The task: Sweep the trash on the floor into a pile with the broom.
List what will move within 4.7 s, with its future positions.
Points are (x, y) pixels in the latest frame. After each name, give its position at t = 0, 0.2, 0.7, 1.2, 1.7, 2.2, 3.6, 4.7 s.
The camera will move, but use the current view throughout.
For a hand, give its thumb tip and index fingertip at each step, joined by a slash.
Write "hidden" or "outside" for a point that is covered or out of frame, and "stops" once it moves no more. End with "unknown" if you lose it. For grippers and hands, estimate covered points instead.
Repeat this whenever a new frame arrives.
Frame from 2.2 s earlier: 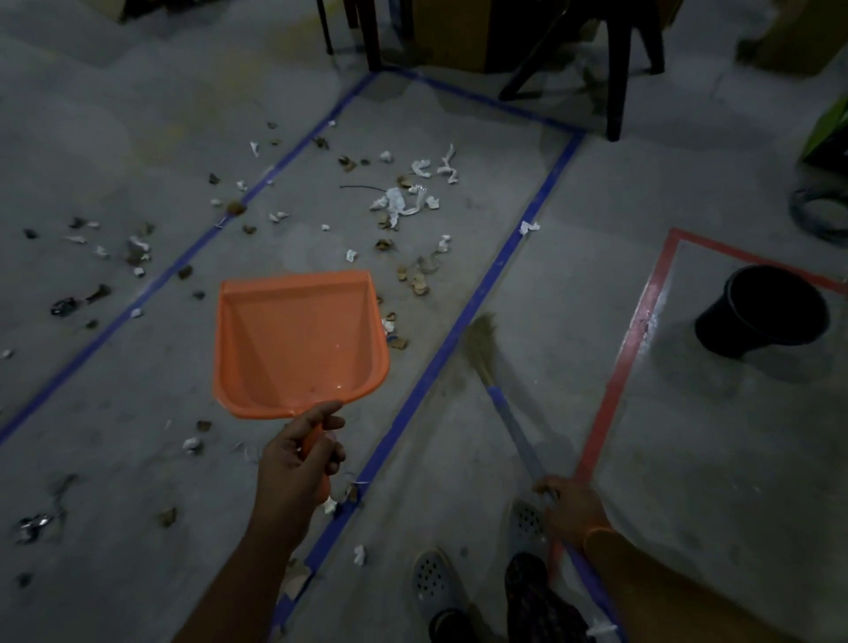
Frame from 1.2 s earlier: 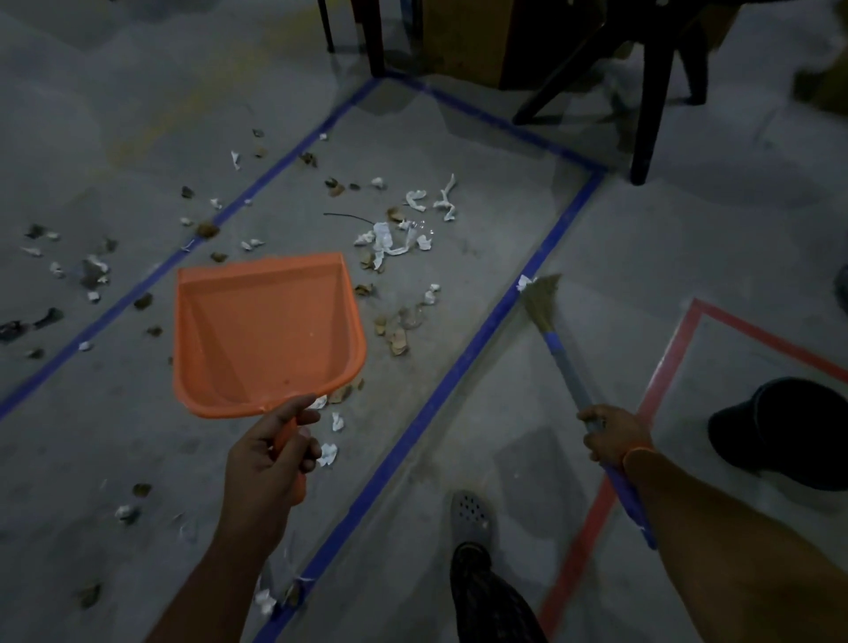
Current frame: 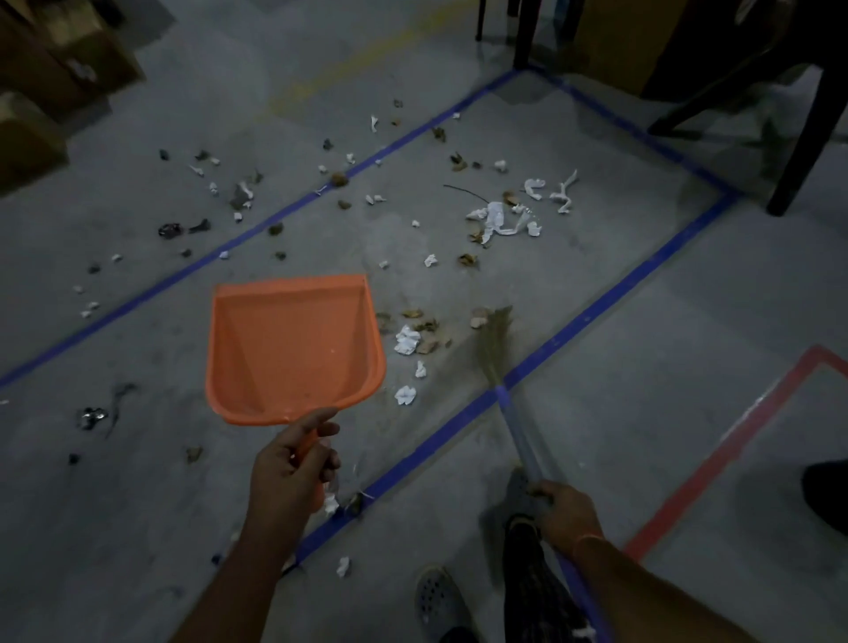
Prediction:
orange plastic dustpan: (294, 353) (259, 368) (342, 280) (435, 183) (404, 147) (444, 95) outside (466, 77)
grass broom with blue-grey handle: (522, 444) (464, 427) (555, 323) (634, 266) (531, 244) (626, 170) (626, 141) (611, 211)
paper and cardboard scraps: (431, 305) (405, 316) (502, 208) (502, 208) (435, 200) (445, 211) stops
left hand: (323, 444)/(334, 414) (294, 460)/(302, 428) (376, 363)/(382, 336) (452, 254)/(463, 233) (434, 202)/(436, 186) (473, 151)/(476, 131) (522, 52)/(517, 33) (506, 140)/(503, 120)
right hand: (533, 513)/(528, 499) (485, 486)/(471, 466) (584, 385)/(569, 365) (649, 309)/(638, 294) (578, 275)/(560, 271) (661, 209)/(646, 196) (668, 173)/(648, 162) (642, 251)/(630, 238)

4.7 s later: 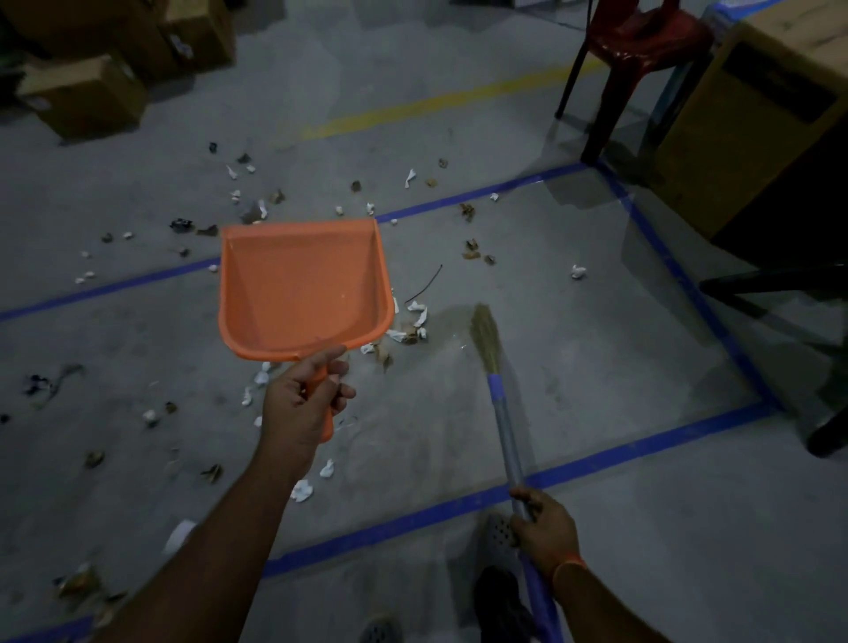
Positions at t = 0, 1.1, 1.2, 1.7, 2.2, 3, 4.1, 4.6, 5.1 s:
orange plastic dustpan: (306, 293) (357, 237) (363, 224) (344, 226) (303, 167) (386, 92) (385, 43) (347, 58) (302, 44)
grass broom with blue-grey handle: (510, 451) (635, 340) (640, 336) (479, 345) (504, 277) (541, 198) (514, 141) (492, 141) (435, 152)
paper and cardboard scraps: (391, 338) (391, 338) (391, 338) (380, 314) (342, 356) (342, 356) (342, 356) (342, 356) (354, 185)
left hand: (333, 380)/(341, 352) (388, 319)/(391, 293) (393, 306)/(398, 281) (373, 302)/(380, 276) (341, 237)/(343, 216) (422, 149)/(421, 127) (422, 96)/(417, 79) (387, 101)/(381, 88) (349, 89)/(343, 68)
right hand: (517, 527)/(512, 500) (636, 381)/(629, 364) (640, 373)/(633, 358) (520, 377)/(501, 369) (548, 319)/(527, 308) (587, 228)/(568, 216) (553, 163)/(536, 159) (525, 155)/(511, 156) (486, 150)/(469, 157)

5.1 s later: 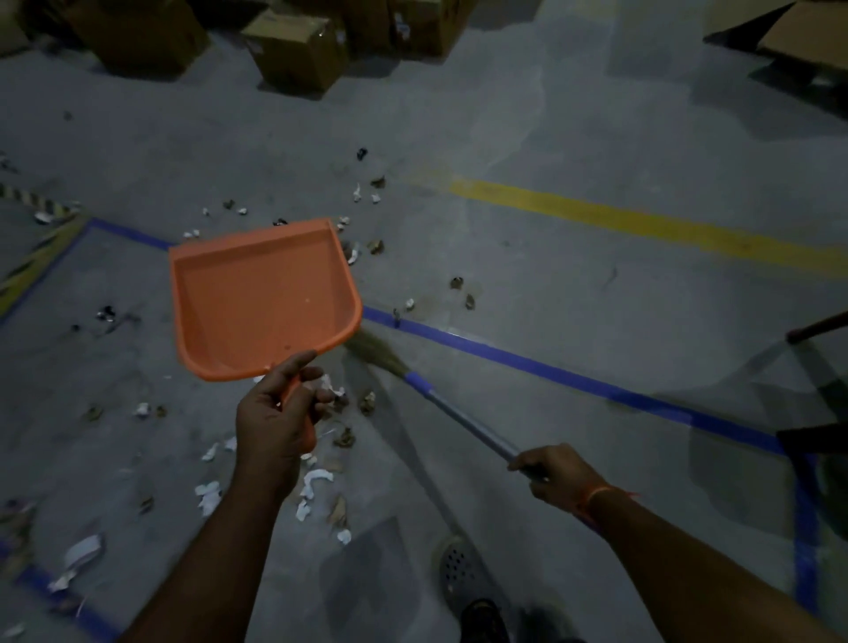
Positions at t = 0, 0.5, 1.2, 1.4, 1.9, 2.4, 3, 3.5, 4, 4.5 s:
orange plastic dustpan: (265, 302) (286, 281) (259, 174) (236, 173) (206, 163) (207, 159) (215, 167) (210, 111) (238, 60) (203, 100)
grass broom with blue-grey handle: (473, 427) (552, 367) (488, 265) (486, 234) (429, 226) (423, 240) (445, 234) (408, 137) (449, 90) (392, 180)
paper and cardboard scraps: (321, 431) (323, 418) (323, 418) (323, 418) (311, 333) (316, 315) (310, 303) (310, 303) (310, 303) (312, 241)
left hand: (310, 386)/(315, 355) (339, 359)/(339, 329) (327, 245)/(323, 214) (302, 231)/(296, 207) (271, 211)/(262, 194) (293, 191)/(273, 180) (300, 194)/(281, 181) (290, 141)/(272, 133) (305, 93)/(290, 84) (275, 126)/(258, 117)
right hand: (541, 488)/(515, 470) (588, 420)/(570, 402) (541, 300)/(519, 295) (516, 258)/(500, 251) (479, 233)/(463, 238) (484, 214)/(470, 229) (505, 217)/(491, 232) (457, 148)/(438, 146) (481, 98)/(469, 99) (437, 171)/(425, 182)

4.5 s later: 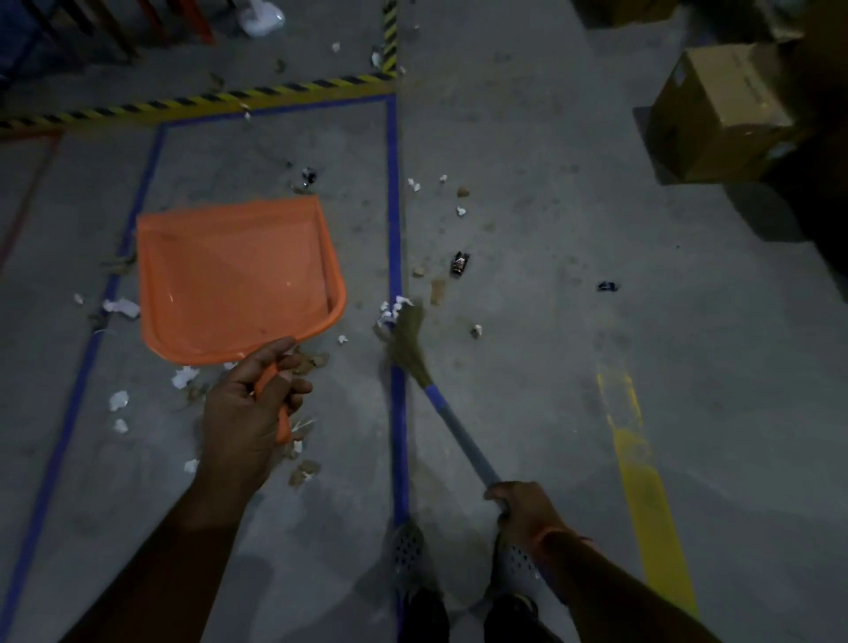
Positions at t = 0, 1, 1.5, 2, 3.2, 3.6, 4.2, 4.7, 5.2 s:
orange plastic dustpan: (240, 284) (314, 188) (295, 181) (194, 212) (202, 220) (210, 232) (168, 254) (169, 254) (143, 193)
grass broom with blue-grey handle: (468, 445) (685, 352) (565, 329) (432, 375) (492, 395) (506, 433) (400, 424) (425, 414) (420, 320)
paper and cardboard scraps: (292, 424) (288, 324) (288, 324) (291, 328) (260, 382) (260, 382) (145, 406) (231, 420) (231, 420)
left hand: (290, 372)/(292, 342) (365, 275)/(364, 247) (350, 267)/(349, 238) (262, 302)/(261, 273) (266, 310)/(266, 280) (271, 320)/(271, 291) (237, 337)/(236, 305) (238, 337)/(236, 305) (222, 278)/(219, 247)
right hand: (504, 520)/(487, 498) (692, 415)/(685, 392) (595, 385)/(579, 370) (493, 419)/(471, 409) (536, 471)/(515, 452) (529, 516)/(519, 494) (429, 481)/(413, 460) (446, 470)/(435, 450) (459, 375)/(440, 359)

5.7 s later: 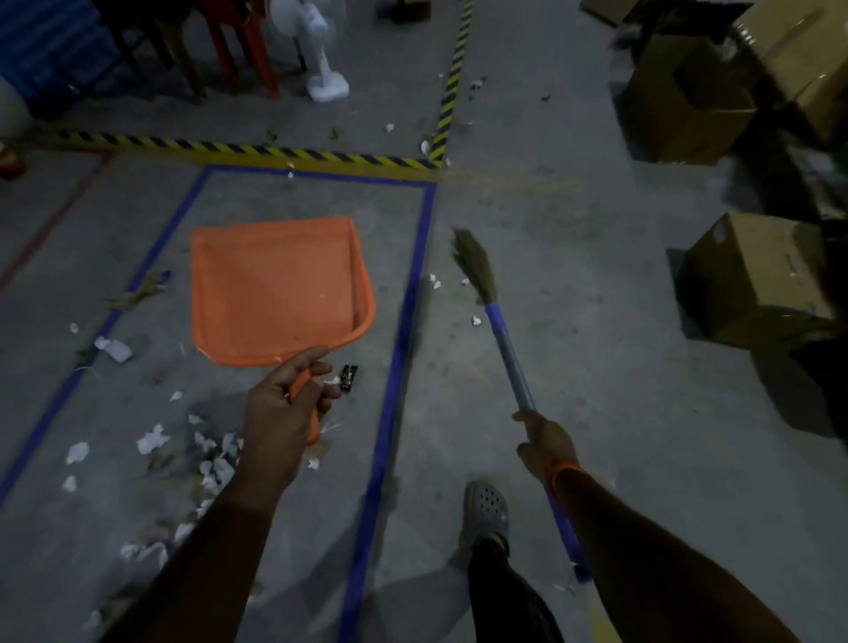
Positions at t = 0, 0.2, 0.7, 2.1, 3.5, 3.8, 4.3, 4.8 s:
orange plastic dustpan: (281, 294) (335, 260) (375, 252) (298, 250) (293, 160) (272, 127) (254, 84) (343, 30)
grass broom with blue-grey handle: (517, 382) (538, 364) (523, 369) (482, 335) (459, 277) (440, 271) (411, 201) (444, 163)
paper and cardboard scraps: (209, 475) (209, 475) (209, 475) (209, 475) (209, 475) (245, 316) (482, 71) (482, 71)
left hand: (319, 382)/(325, 353) (368, 338)/(372, 312) (397, 318)/(403, 294) (333, 309)/(331, 294) (334, 221)/(333, 205) (311, 182)/(313, 163) (294, 137)/(293, 115) (373, 77)/(377, 56)
right hand: (525, 451)/(516, 419) (541, 398)/(538, 383) (533, 398)/(524, 389) (497, 363)/(487, 348) (473, 299)/(465, 295) (464, 287)/(455, 285) (433, 212)/(426, 213) (476, 174)/(461, 170)

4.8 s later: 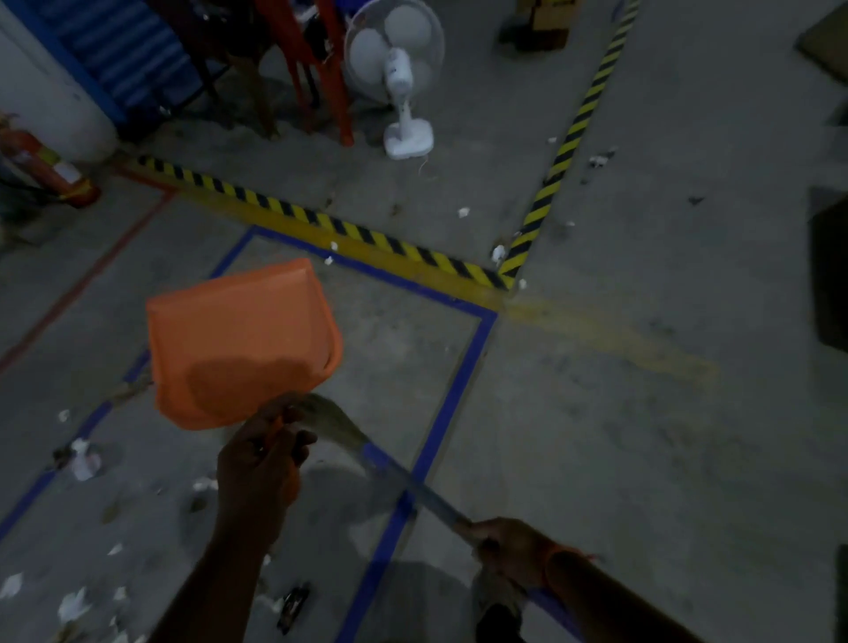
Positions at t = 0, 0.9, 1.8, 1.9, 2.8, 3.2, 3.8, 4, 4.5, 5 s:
orange plastic dustpan: (244, 347) (637, 29) (685, 19) (670, 21) (629, 22) (622, 13) (620, 27) (619, 35) (606, 76) (591, 99)
grass broom with blue-grey handle: (431, 500) (753, 233) (757, 182) (739, 177) (713, 145) (661, 171) (754, 162) (755, 180) (671, 229) (711, 222)
paper and cardboard scraps: (119, 603) (119, 603) (119, 603) (119, 603) (634, 86) (516, 171) stops
left hand: (291, 426)/(298, 403) (650, 106)/(661, 84) (697, 68)/(702, 52) (684, 70)/(689, 55) (652, 65)/(652, 53) (644, 59)/(648, 42) (639, 79)/(645, 59) (636, 88)/(642, 69) (629, 132)/(629, 113) (615, 161)/(623, 134)
right hand: (478, 551)/(452, 532) (777, 270)/(751, 252) (779, 205)/(763, 196) (771, 202)/(755, 192) (737, 156)/(720, 155) (710, 185)/(693, 178) (780, 181)/(764, 176) (779, 200)/(763, 194) (704, 248)/(684, 244) (739, 244)/(723, 236)

